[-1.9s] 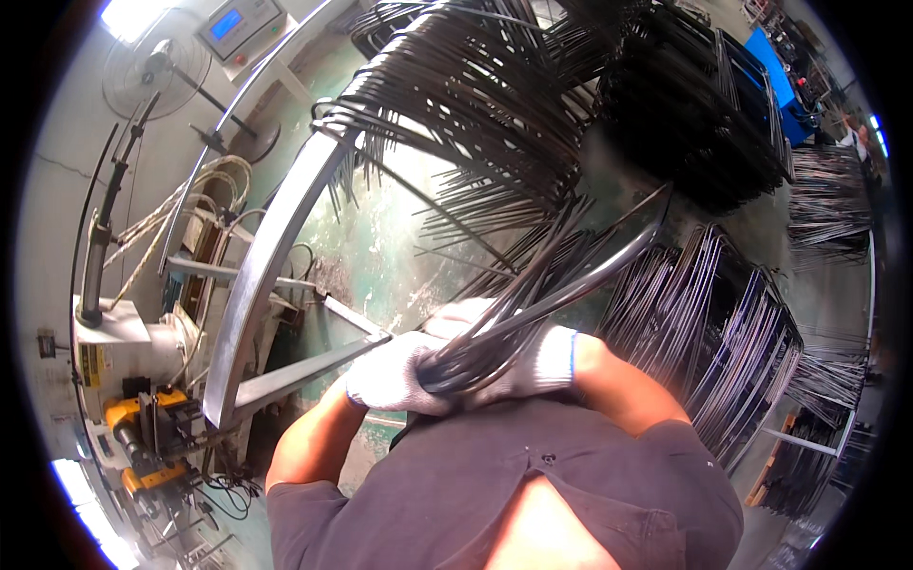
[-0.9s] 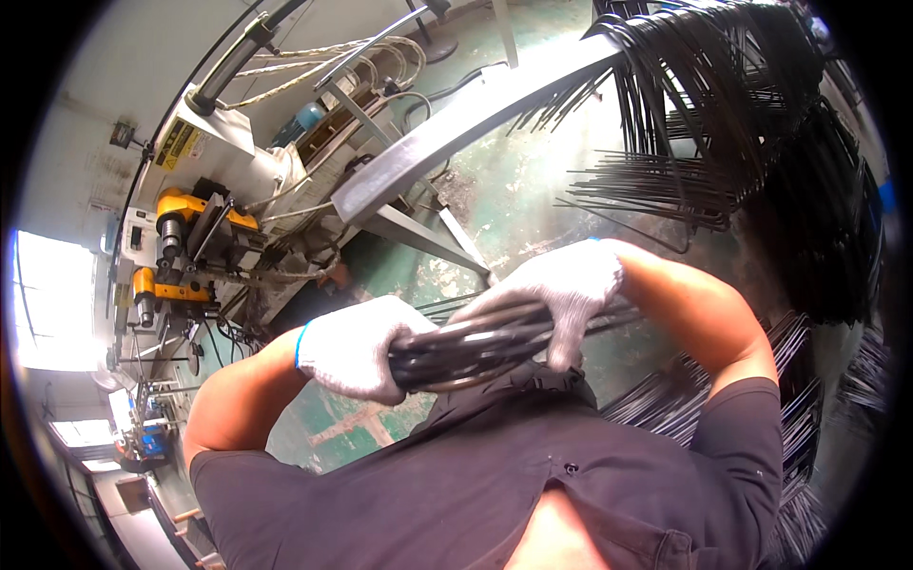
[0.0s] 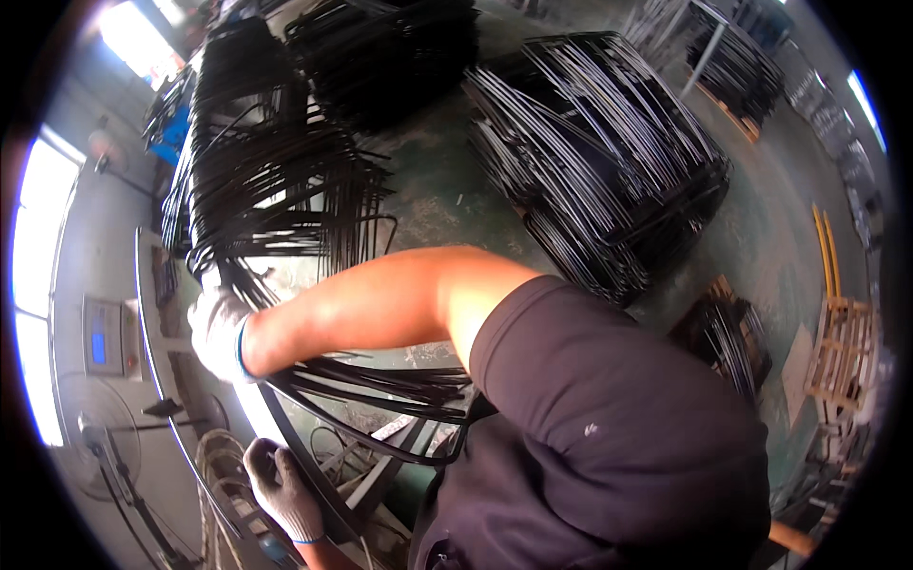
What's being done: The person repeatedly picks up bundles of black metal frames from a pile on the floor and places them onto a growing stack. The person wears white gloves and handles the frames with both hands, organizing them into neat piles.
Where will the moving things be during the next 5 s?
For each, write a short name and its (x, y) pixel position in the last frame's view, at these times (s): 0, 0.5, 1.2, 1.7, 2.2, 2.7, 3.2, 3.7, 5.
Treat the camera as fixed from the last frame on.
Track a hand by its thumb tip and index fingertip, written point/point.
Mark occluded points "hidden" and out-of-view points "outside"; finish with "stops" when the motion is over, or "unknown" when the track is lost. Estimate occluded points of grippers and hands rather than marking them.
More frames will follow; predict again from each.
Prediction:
bundle of black U-shaped metal frames: (321, 373) (277, 168) (294, 190) (294, 190) (294, 190) (294, 190) (294, 190) (294, 190) hidden
bundle of black U-shaped metal frames: hidden hidden (603, 130) (603, 130) (603, 130) (606, 123) (608, 126) (614, 107) (565, 148)
left hand: (282, 457)/(271, 447) (261, 421)/(257, 411) (489, 214)/(490, 208) (481, 181)/(479, 184) (484, 196)/(483, 199) (471, 202)/(472, 202) (488, 203)/(488, 206) (509, 176)/(509, 179) (486, 131)/(484, 132)
right hand: (232, 359)/(220, 344) (238, 277)/(234, 261) (590, 145)/(606, 134) (602, 103)/(624, 98) (603, 115)/(615, 112) (616, 109)/(623, 107) (616, 111)/(617, 111) (621, 91)/(626, 91) (589, 122)/(589, 124)

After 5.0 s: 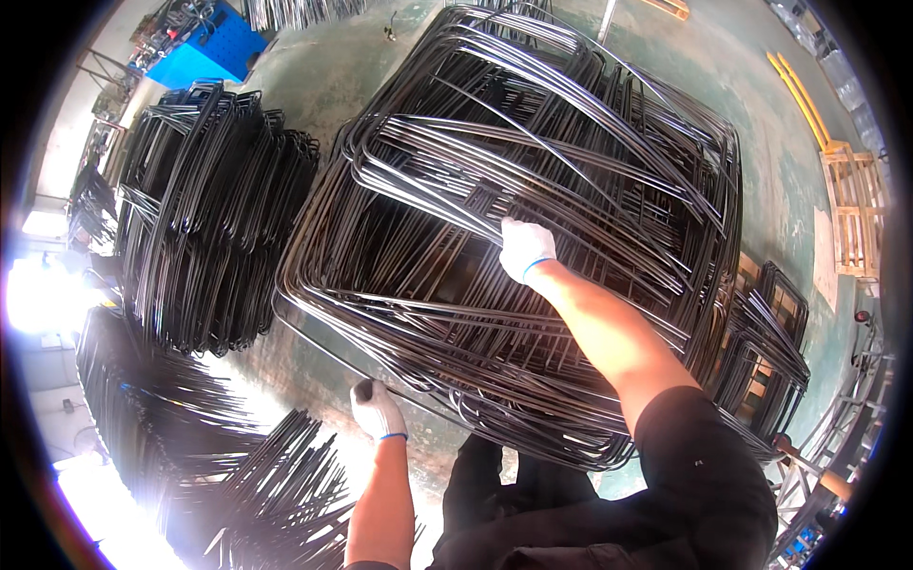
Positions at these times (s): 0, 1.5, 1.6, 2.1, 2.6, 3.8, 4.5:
bundle of black U-shaped metal frames: (485, 221) (472, 186) (477, 178) (470, 204) (407, 172) (402, 266) (409, 258)
left hand: (376, 382)/(374, 381) (395, 352)/(396, 351) (396, 353)/(398, 352) (396, 352)/(400, 351) (407, 355)/(409, 359) (438, 294)/(411, 261) (430, 273)/(412, 254)
right hand: (512, 240)/(513, 234) (466, 229)/(483, 212) (473, 220)/(488, 208) (472, 237)/(478, 224) (396, 216)/(401, 214) (536, 174)/(533, 164) (546, 179)/(550, 181)

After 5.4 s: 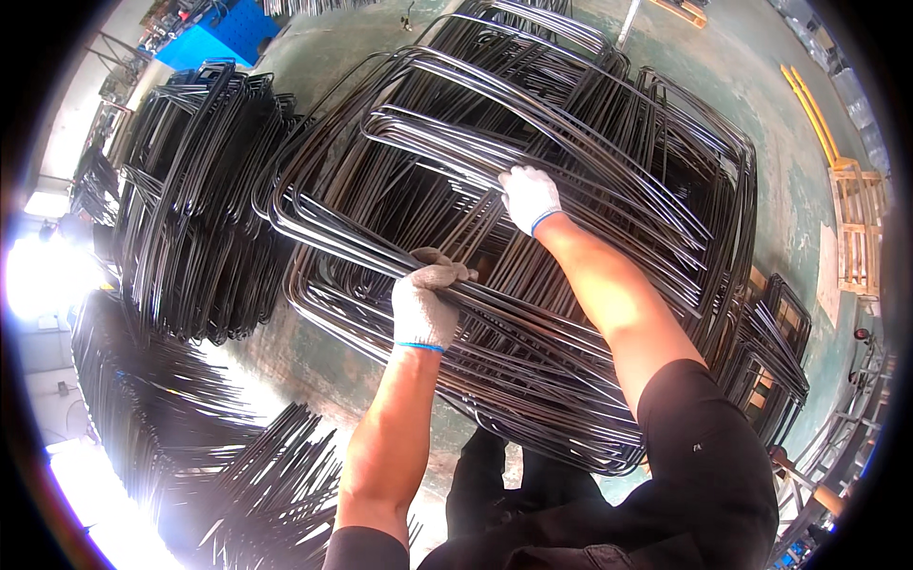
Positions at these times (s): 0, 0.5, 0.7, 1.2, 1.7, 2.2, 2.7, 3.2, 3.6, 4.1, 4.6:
bundle of black U-shaped metal frames: (421, 264) (442, 283) (453, 279) (549, 48) hidden outside outside outside outside outside outside
bundle of black U-shaped metal frames: hidden hidden hidden hidden hidden hidden (487, 428) (487, 428) (487, 428) (487, 428) (412, 364)
left hand: (450, 273)/(436, 254) (441, 287)/(446, 275) (444, 288)/(448, 268) unknown
right hand: (501, 194)/(507, 184) (490, 339)/(496, 295) (532, 357)/(535, 305) (751, 294)/(760, 238) unknown

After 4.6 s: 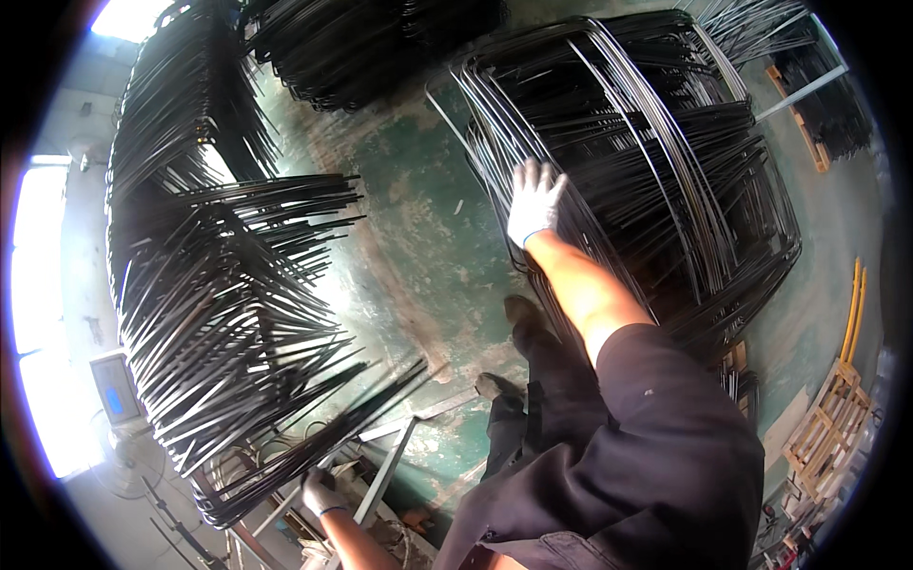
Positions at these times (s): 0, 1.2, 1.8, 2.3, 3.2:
bundle of black U-shaped metal frames: (300, 456) (303, 415) stops
bundle of black U-shaped metal frames: (516, 164) (763, 158) outside outside outside
left hand: (311, 465)/(313, 467) (411, 428)/(410, 411) outside outside outside/(314, 569)
right hand: (520, 200)/(521, 164) (756, 209)/(762, 190) outside outside (379, 546)/(368, 537)

